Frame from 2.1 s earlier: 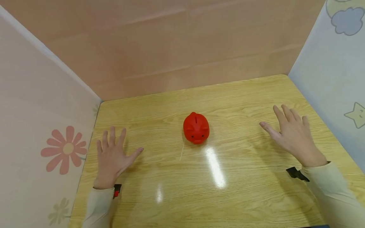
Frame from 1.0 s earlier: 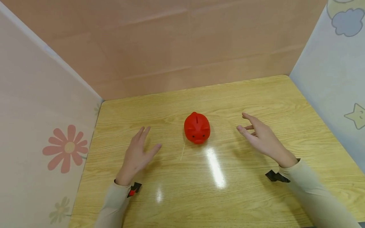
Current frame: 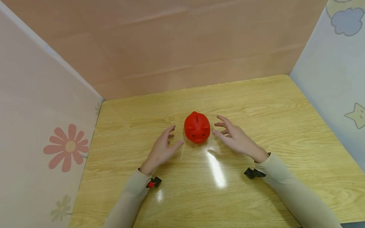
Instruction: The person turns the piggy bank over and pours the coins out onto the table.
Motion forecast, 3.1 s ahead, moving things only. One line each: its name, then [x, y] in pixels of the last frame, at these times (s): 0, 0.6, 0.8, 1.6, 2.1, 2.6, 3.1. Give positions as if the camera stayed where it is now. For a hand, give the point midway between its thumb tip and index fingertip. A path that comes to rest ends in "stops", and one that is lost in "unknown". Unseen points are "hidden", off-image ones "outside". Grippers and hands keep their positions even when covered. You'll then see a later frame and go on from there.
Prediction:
left hand: [181, 134] [190, 127] [190, 126] [187, 122] [187, 124] stops
right hand: [219, 123] [209, 126] [207, 127] [205, 131] [202, 128] [207, 123] [207, 124]

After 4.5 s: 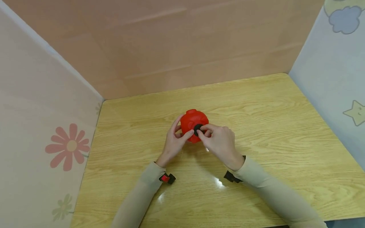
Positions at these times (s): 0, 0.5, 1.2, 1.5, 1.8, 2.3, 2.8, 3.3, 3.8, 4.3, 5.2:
round black stopper: [198, 130] [198, 130] [196, 132] [197, 132] [197, 132] [197, 131] [201, 129] [218, 122] [242, 119] [252, 120] [253, 121]
left hand: [191, 122] [190, 122] [190, 124] [190, 124] [190, 124] [188, 123] [185, 124] [185, 123] [183, 122] stops
right hand: [202, 133] [201, 133] [200, 136] [200, 135] [201, 135] [201, 134] [205, 132] [223, 124] [247, 120] [259, 120] [252, 117]

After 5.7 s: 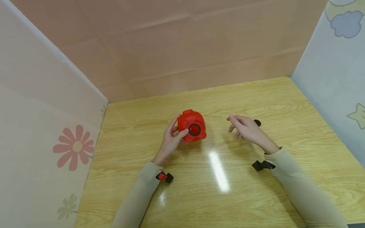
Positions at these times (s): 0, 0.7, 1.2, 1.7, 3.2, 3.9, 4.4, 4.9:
red piggy bank: [191, 125] [193, 126] [198, 127] [199, 124] [192, 125] [205, 137] [203, 128] [202, 128]
left hand: [186, 122] [191, 124] [192, 124] [186, 126] [189, 120] [198, 132] [197, 129] [196, 127]
right hand: [232, 118] [208, 124] [206, 127] [207, 125] [205, 127] [207, 128] [208, 123] [206, 122]

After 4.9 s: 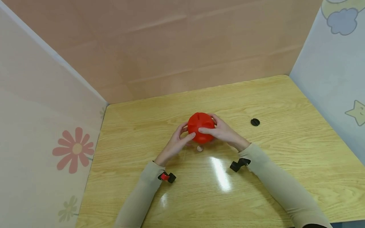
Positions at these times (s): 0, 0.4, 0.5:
red piggy bank: [201, 128] [203, 118] [204, 118]
left hand: [195, 127] [188, 124] [187, 124]
right hand: [204, 122] [207, 114] [207, 114]

